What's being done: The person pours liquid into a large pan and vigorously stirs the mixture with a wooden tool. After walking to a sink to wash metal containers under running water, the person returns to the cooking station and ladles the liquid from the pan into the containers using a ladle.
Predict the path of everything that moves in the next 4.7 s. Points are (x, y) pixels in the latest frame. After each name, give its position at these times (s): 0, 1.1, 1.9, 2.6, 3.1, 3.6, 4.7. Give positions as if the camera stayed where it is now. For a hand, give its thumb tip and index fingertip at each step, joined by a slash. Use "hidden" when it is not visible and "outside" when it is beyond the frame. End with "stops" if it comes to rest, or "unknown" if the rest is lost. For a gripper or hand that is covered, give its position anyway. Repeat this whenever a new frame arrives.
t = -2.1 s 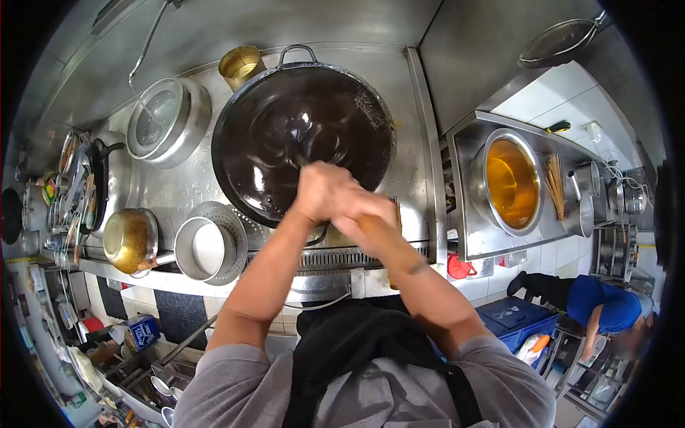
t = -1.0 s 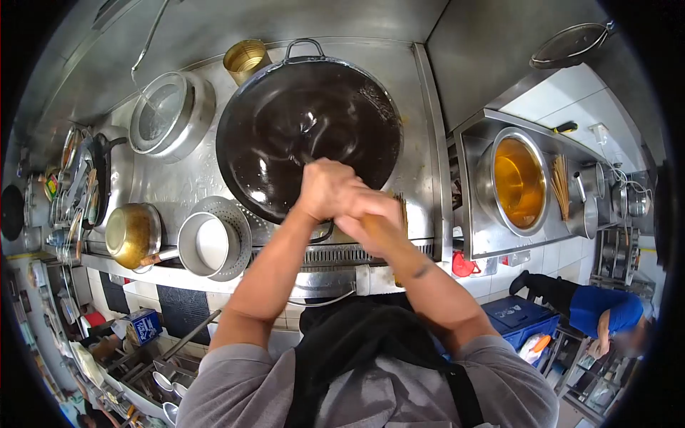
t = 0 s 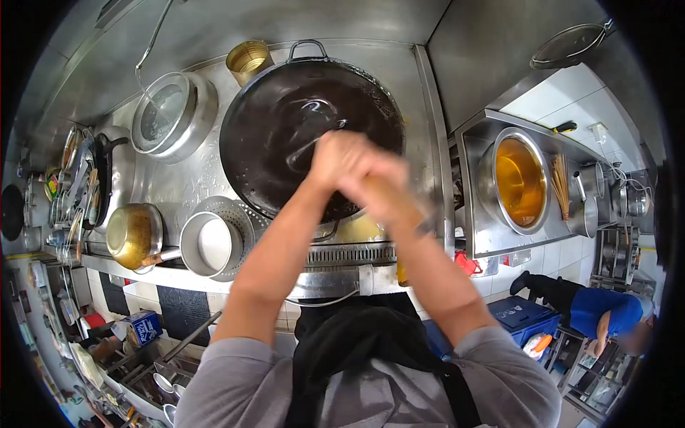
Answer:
long metal ladle with wooden handle: (340, 152) (338, 151) (352, 179) (354, 174) (365, 162) (346, 200) outside
left hand: (366, 156)/(354, 161) (369, 159)/(361, 160) (391, 181)/(378, 187) (387, 180)/(380, 179) (401, 167)/(389, 164) (341, 259)/(352, 230) (242, 335)/(233, 322)
right hand: (340, 183)/(351, 187) (343, 178)/(356, 185) (382, 205)/(398, 214) (367, 197)/(381, 203) (387, 187)/(401, 197) (407, 234)/(386, 226) (598, 176)/(572, 110)

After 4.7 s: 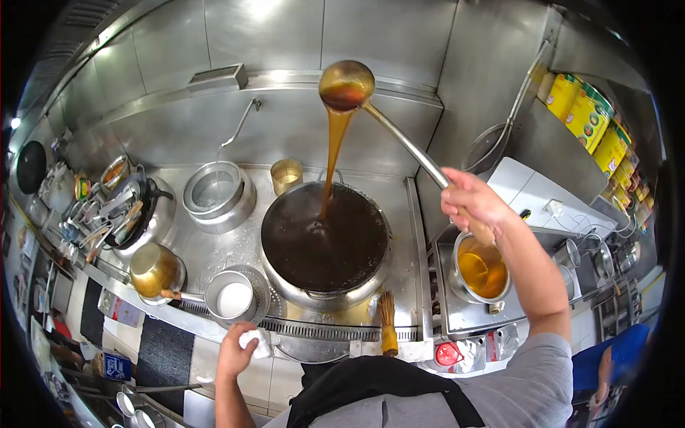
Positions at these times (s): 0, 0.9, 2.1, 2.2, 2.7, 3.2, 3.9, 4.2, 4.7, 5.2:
long metal ladle with wooden handle: (409, 147) (452, 112) (341, 288) (348, 283) (394, 194) (400, 162) (359, 280) (345, 275) (349, 272) (354, 271)
left hand: (255, 343)/(253, 330) (296, 409)/(290, 398) (243, 405)/(242, 396) (245, 404)/(244, 395) (259, 406)/(259, 396) (263, 397)/(263, 387) (248, 404)/(248, 395) (259, 393)/(260, 383) (250, 399)/(251, 392) (249, 401)/(250, 394)
right hand: (442, 195)/(433, 180) (501, 192)/(488, 151) (363, 309)/(363, 298) (369, 311)/(371, 290) (419, 258)/(424, 214) (436, 243)/(437, 190) (385, 304)/(380, 291) (358, 289)/(361, 280) (373, 281)/(372, 274) (380, 279)/(378, 275)

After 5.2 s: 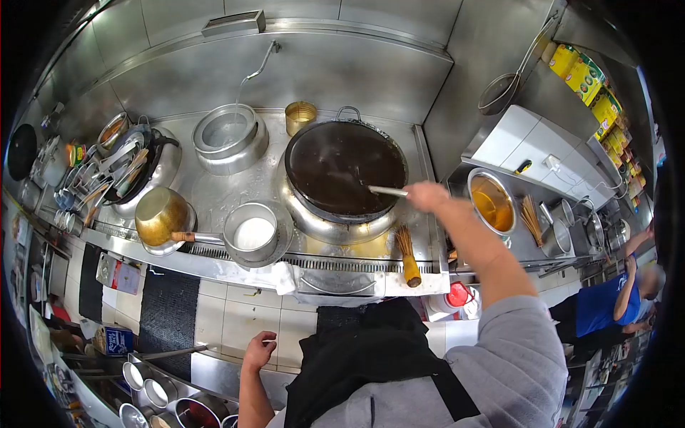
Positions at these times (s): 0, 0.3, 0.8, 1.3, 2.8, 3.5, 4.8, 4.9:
long metal ladle with wooden handle: (385, 190) (374, 183) (372, 188) (375, 190) (400, 169) (393, 182) (385, 174) (385, 169)
left hand: (274, 344)/(274, 337) (269, 345)/(269, 338) (263, 365)/(264, 360) (262, 357)/(262, 352) (260, 358)/(259, 353) (264, 361)/(263, 354) (412, 202)/(402, 199) (408, 199)/(402, 193)
right hand: (411, 197)/(408, 195) (395, 192)/(394, 193) (392, 198)/(391, 196) (396, 201)/(393, 196) (420, 166)/(420, 171) (416, 188)/(412, 189) (404, 210)/(412, 207) (397, 204)/(406, 202)

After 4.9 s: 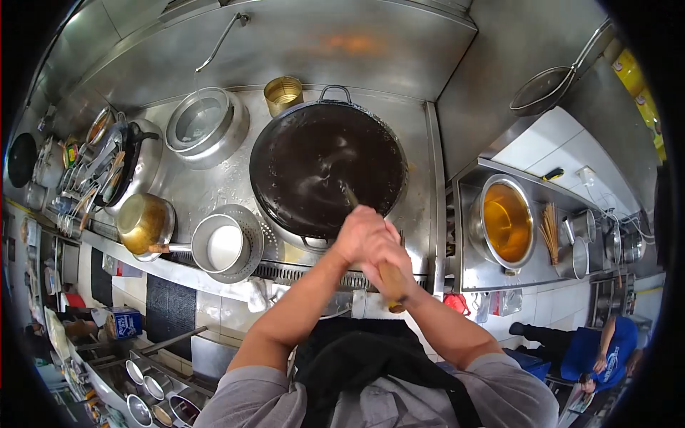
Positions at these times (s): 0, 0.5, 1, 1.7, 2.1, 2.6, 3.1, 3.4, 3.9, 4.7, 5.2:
long metal ladle with wooden handle: (354, 203) (322, 218) (335, 206) (344, 196) (323, 201) (350, 209) (331, 202) (338, 199) (356, 209) (351, 187) (349, 207)
left hand: (386, 244)/(379, 235) (361, 251)/(356, 243) (364, 225)/(363, 223) (374, 222)/(372, 216) (363, 233)/(361, 228) (390, 234)/(390, 220) (368, 228)/(370, 221) (373, 217)/(375, 211) (392, 225)/(389, 218) (377, 205)/(370, 203) (387, 228)/(377, 226)
right hand: (360, 266)/(373, 265) (326, 270)/(338, 271) (326, 243)/(339, 243) (346, 244)/(359, 242) (331, 247)/(344, 248) (365, 245)/(378, 246) (338, 248)/(354, 244) (343, 235)/(356, 235) (373, 242)/(382, 241) (350, 219)/(363, 223) (374, 245)/(384, 252)

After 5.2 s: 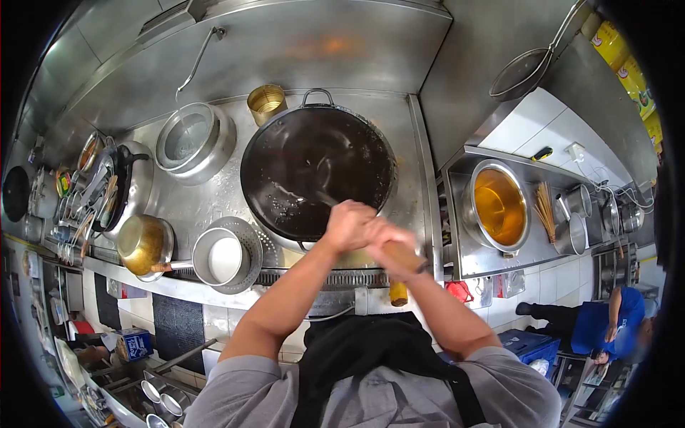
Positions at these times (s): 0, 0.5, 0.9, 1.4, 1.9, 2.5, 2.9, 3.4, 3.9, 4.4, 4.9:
long metal ladle with wooden handle: (339, 210) (336, 195) (331, 195) (365, 200) (332, 194) (343, 183) (333, 195) (370, 199) (339, 193) (362, 194) (358, 204)
left hand: (379, 226)/(369, 224) (369, 206)/(364, 204) (363, 217)/(357, 213) (394, 210)/(385, 204) (354, 210)/(347, 209) (375, 203)/(361, 200) (375, 209)/(365, 207) (400, 208)/(391, 207) (374, 209)/(364, 205) (397, 205)/(388, 203) (387, 214)/(379, 212)
right hand: (366, 245)/(377, 250) (348, 222)/(359, 222) (337, 238)/(347, 236) (379, 226)/(389, 229) (337, 230)/(347, 229) (344, 212)/(355, 213) (337, 236)/(347, 235) (397, 223)/(408, 225) (352, 225)/(364, 225) (382, 220)/(393, 221) (387, 228)/(397, 231)

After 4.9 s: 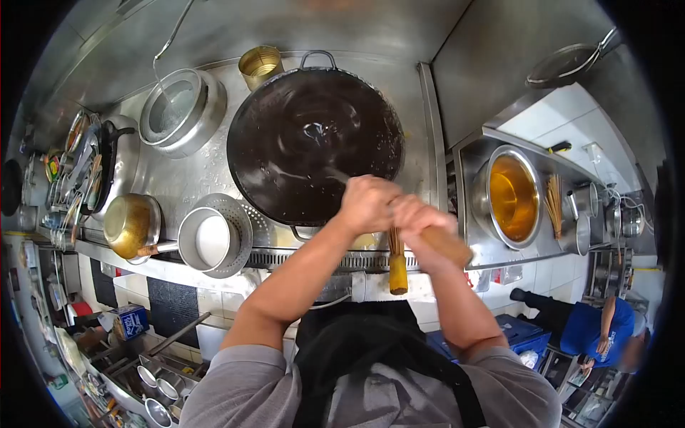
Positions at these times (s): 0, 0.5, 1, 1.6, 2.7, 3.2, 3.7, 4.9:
long metal ladle with wooden handle: (362, 194) (350, 203) (342, 195) (360, 225) (382, 148) hidden hidden outside
left hand: (396, 205)/(386, 202) (385, 216)/(375, 216) (380, 208)/(370, 208) (336, 293)/(348, 261) outside unknown
right hand: (398, 232)/(410, 236) (378, 249)/(393, 253) (351, 253)/(365, 253) (381, 289)/(376, 275) (472, 267)/(471, 232) unknown

